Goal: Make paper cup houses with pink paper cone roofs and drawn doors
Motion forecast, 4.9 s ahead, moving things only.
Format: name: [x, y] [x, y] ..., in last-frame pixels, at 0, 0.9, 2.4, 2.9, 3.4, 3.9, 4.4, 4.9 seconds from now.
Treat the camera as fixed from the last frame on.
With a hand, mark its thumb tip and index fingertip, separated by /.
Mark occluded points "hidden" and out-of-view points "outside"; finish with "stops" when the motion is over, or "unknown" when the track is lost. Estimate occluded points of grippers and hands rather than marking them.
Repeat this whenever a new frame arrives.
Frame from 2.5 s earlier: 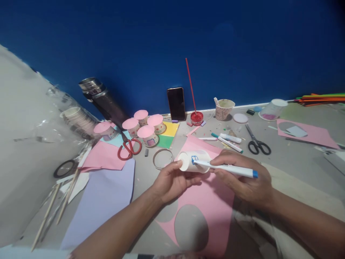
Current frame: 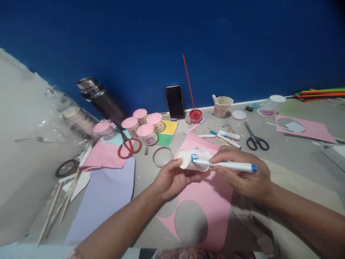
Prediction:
white paper cup with drawn windows: [194, 159] [194, 159] [194, 166] [194, 166] [194, 165] [194, 165] [191, 161] [183, 163]
white marker with blue end: [225, 165] [224, 166] [231, 161] [231, 161] [231, 162] [231, 164] [236, 152] [228, 144]
left hand: [185, 160]/[195, 157] [185, 160]/[196, 156] [181, 158]/[197, 161] [181, 157]/[197, 160] [182, 157]/[197, 159] [181, 157]/[197, 160] [179, 153]/[196, 156] [168, 151]/[187, 153]
right hand: [215, 165]/[210, 166] [214, 166]/[211, 167] [221, 160]/[217, 160] [221, 161]/[216, 161] [221, 161]/[217, 163] [220, 163]/[215, 164] [223, 152]/[220, 153] [221, 144]/[216, 141]

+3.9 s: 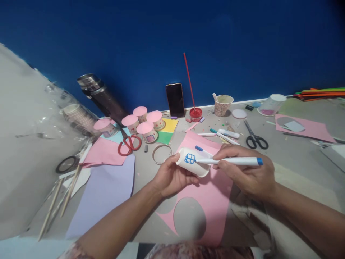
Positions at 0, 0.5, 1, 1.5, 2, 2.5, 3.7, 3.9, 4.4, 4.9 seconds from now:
white paper cup with drawn windows: [194, 162] [190, 159] [183, 161] [177, 182] [189, 190] [195, 164] [195, 168] stops
white marker with blue end: [230, 161] [235, 150] [228, 142] [224, 151] [203, 166] [211, 151] [232, 140] [227, 144] [223, 175] [221, 180]
dark blue marker cap: hidden hidden hidden hidden hidden [169, 169] [173, 162] [174, 163] [185, 169] [199, 177]
left hand: [181, 154]/[196, 157] [179, 151]/[195, 153] [168, 148]/[186, 150] [166, 157]/[193, 165] [187, 160]/[203, 176] [187, 189]/[181, 137] [167, 162]/[171, 164] [170, 164]/[174, 165] [187, 170]/[183, 167] [203, 176]/[196, 174]
right hand: [220, 160]/[214, 161] [223, 149]/[219, 150] [220, 142]/[215, 139] [214, 150]/[210, 147] [204, 215]/[192, 163] [205, 185]/[202, 142] [232, 141]/[229, 137] [226, 147]/[224, 142] [224, 178]/[217, 175] [222, 180]/[213, 181]

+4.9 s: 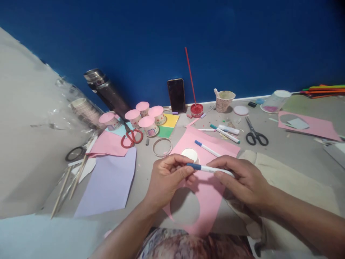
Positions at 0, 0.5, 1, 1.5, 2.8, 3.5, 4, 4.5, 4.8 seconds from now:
white paper cup with drawn windows: [189, 157] [189, 157] [189, 157] [189, 157] [189, 157] [186, 147] [193, 150] [193, 154] [183, 148]
white marker with blue end: [215, 170] [219, 139] [212, 148] stops
dark blue marker cap: [194, 166] [207, 132] [200, 142] stops
white marker with green end: [227, 135] [227, 135] [227, 135] [227, 129] [257, 126] [247, 132] [211, 136] [203, 143] [221, 147]
green marker cap: [213, 127] [213, 127] [213, 127] [213, 122] [183, 142] hidden hidden hidden hidden
left hand: [197, 166]/[191, 164] [177, 162]/[172, 143] [185, 162]/[195, 147] [187, 139]/[191, 128] [166, 140]/[174, 132] [180, 157]/[181, 134] [192, 172]/[187, 134] [190, 171]/[191, 137] [178, 162]/[182, 136]
right hand: [216, 171]/[207, 172] [222, 143]/[215, 134] [232, 135]/[230, 133] [230, 134]/[231, 135] [247, 120]/[241, 126] [235, 127]/[231, 133] [202, 174]/[199, 129] [199, 175]/[196, 137] [223, 150]/[215, 145]

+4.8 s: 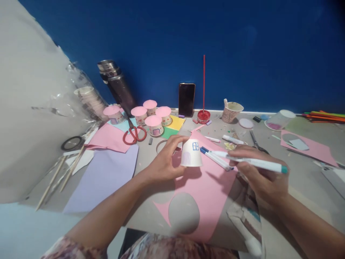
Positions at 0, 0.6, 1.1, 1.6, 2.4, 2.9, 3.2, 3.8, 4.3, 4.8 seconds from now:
white paper cup with drawn windows: [191, 153] [192, 159] [193, 160] [195, 158] [197, 157] [198, 155] [198, 154] [199, 154] [201, 157] [206, 160]
white marker with green end: [253, 163] [229, 176] [230, 173] [234, 173] [239, 177] [242, 171] [245, 172] [249, 174] [248, 174] [225, 150]
left hand: [183, 167]/[192, 142] [186, 172]/[195, 147] [187, 173]/[196, 146] [187, 173]/[195, 145] [190, 172]/[192, 145] [192, 173]/[189, 145] [192, 172]/[188, 144] [192, 173]/[188, 143] [192, 176]/[190, 145] [199, 179]/[194, 147]
right hand: [235, 162]/[229, 156] [217, 175]/[213, 174] [218, 173]/[214, 171] [221, 174]/[217, 172] [227, 177]/[220, 176] [230, 171]/[226, 169] [234, 172]/[228, 169] [239, 173]/[231, 171] [237, 173]/[229, 173] [210, 189]/[215, 140]

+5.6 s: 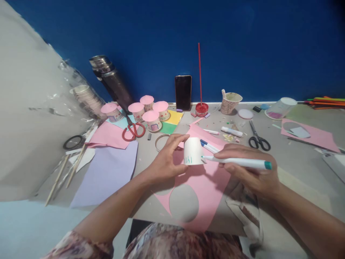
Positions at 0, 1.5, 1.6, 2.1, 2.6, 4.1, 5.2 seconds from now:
white marker with green end: [237, 162] [230, 166] [231, 162] [235, 164] [237, 158] [230, 139] [236, 164]
left hand: [188, 166]/[192, 137] [191, 168]/[191, 140] [189, 168]/[191, 140] [187, 166]/[190, 138] [190, 165]/[187, 137] [195, 170]/[190, 138] [191, 171]/[191, 141]
right hand: [222, 164]/[215, 160] [217, 168]/[213, 168] [219, 165]/[215, 165] [221, 167]/[216, 166] [224, 161]/[220, 161] [214, 159]/[217, 132] [222, 166]/[217, 166]

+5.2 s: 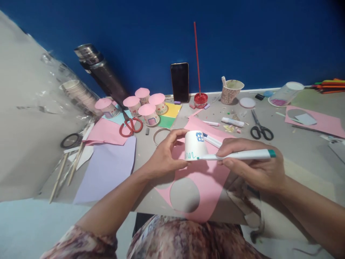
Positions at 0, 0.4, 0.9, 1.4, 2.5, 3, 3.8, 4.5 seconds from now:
white marker with green end: [237, 155] [236, 153] [238, 149] [242, 150] [245, 144] [248, 138] [240, 139] [249, 121]
left hand: [190, 164]/[190, 133] [189, 164]/[190, 133] [191, 163]/[189, 132] [193, 162]/[188, 131] [193, 162]/[187, 129] [192, 160]/[186, 129] [193, 158]/[186, 130] [185, 153]/[186, 130]
right hand: [222, 158]/[217, 159] [220, 156]/[216, 157] [223, 153]/[221, 152] [226, 153]/[223, 154] [231, 146]/[226, 146] [240, 136]/[231, 140] [228, 141]/[222, 143] [237, 119]/[232, 124]

